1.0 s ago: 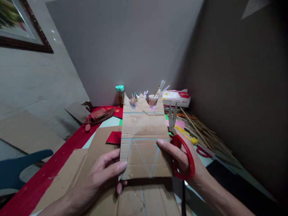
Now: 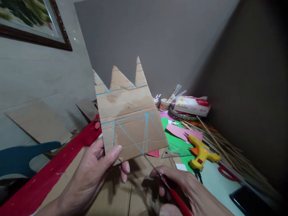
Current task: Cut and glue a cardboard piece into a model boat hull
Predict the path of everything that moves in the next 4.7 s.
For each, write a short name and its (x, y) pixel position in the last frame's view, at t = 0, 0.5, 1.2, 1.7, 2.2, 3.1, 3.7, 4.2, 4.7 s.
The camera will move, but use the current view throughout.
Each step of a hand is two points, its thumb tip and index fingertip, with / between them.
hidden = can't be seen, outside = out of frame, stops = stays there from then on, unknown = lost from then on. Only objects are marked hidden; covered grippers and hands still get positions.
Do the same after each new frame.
zigzag-cut cardboard piece with blue lines: (129, 117) (135, 123) (133, 122) (133, 122) (131, 120) (131, 125) (130, 128) (130, 130) (133, 132)
red-handled scissors: (173, 173) (163, 180) (161, 179) (160, 181) (158, 180) (154, 180) (155, 178) (152, 183) (151, 182)
left hand: (126, 144)/(126, 147) (137, 153)/(133, 169) (138, 156)/(137, 166) (137, 155)/(135, 167) (135, 156)/(136, 160) (135, 161)/(139, 169) (131, 153)/(137, 155) (129, 156)/(137, 169) (134, 162)/(138, 176)

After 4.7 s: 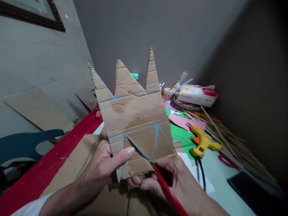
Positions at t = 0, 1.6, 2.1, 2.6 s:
left hand: (137, 149)/(141, 163) (137, 148)/(139, 165) (127, 133)/(135, 141) (123, 131)/(124, 140)
right hand: (133, 182)/(131, 183) (141, 183)/(159, 197) (143, 179)/(164, 191) (140, 179)/(163, 196)

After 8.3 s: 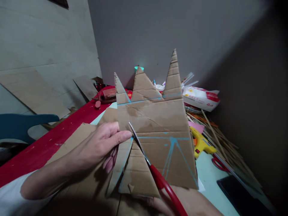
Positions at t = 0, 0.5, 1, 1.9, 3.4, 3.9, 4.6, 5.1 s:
zigzag-cut cardboard piece with blue lines: (154, 127) (153, 128) (135, 106) (130, 112) (138, 120) (141, 120) (152, 112) (135, 122)
red-handled scissors: (152, 168) (151, 167) (155, 165) (181, 148) (181, 148) (188, 144) (204, 138) (192, 147)
triangular cardboard offcut: (137, 175) (137, 175) (138, 151) (151, 145) hidden hidden hidden hidden
left hand: (133, 135)/(120, 150) (134, 133)/(124, 147) (127, 120)/(122, 131) (133, 130)/(130, 132) (126, 121)/(118, 116) (135, 132)/(135, 135) (146, 152)/(148, 146) (146, 160)/(140, 169)
right hand: (141, 197)/(139, 204) (145, 199)/(148, 209) (138, 178)/(150, 189) (158, 147)/(159, 153) (157, 158)/(161, 164) (166, 149)/(165, 149) (180, 138)/(176, 139) (168, 151)/(171, 155)

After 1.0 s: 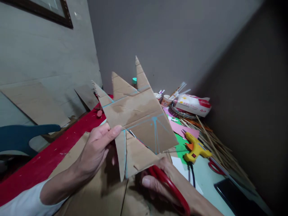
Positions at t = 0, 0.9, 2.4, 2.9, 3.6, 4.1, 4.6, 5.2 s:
zigzag-cut cardboard piece with blue lines: (134, 117) (130, 121) (137, 129) (140, 128) (148, 121) (134, 130) (102, 116) (94, 116)
red-handled scissors: (154, 169) (176, 152) (175, 152) (181, 149) (194, 143) (183, 151) (173, 148) (172, 143)
triangular cardboard offcut: (138, 156) (150, 151) hidden hidden hidden hidden hidden hidden
left hand: (127, 129)/(123, 139) (133, 137)/(131, 139) (127, 130)/(120, 125) (135, 139)/(135, 142) (144, 156)/(146, 151) (145, 164)/(140, 173) (135, 135)/(133, 146) (127, 133)/(129, 147)
right hand: (139, 181)/(150, 193) (155, 152)/(157, 158) (154, 162)/(159, 168) (162, 153)/(163, 154) (173, 143)/(171, 144) (163, 155)/(167, 159) (163, 156)/(167, 156) (166, 151)/(166, 135)

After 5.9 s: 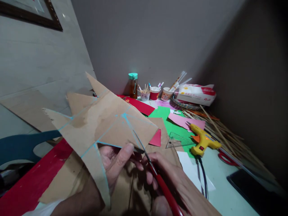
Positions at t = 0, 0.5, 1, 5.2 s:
zigzag-cut cardboard piece with blue lines: (100, 125) (98, 122) (97, 122) (115, 113)
red-handled scissors: (154, 169) (154, 174) (153, 175) (158, 151)
left hand: (136, 145)/(139, 152) (134, 144)/(138, 154) (138, 146)/(141, 161) (130, 144)/(132, 144)
right hand: (160, 191)/(139, 166) (149, 200)/(140, 171) (139, 192)/(141, 179) (147, 146)/(152, 159)

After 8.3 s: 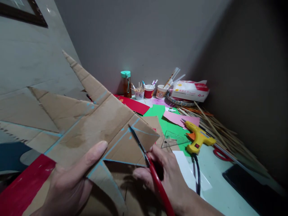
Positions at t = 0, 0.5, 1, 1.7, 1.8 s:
zigzag-cut cardboard piece with blue lines: hidden hidden (101, 126) (106, 138) (115, 149)
red-handled scissors: (149, 162) (149, 161) (152, 161) (182, 137) (175, 150)
right hand: (129, 169)/(153, 169) (131, 161)/(148, 165) (133, 166)/(142, 170) (163, 142)/(157, 129) (157, 158)/(152, 141)

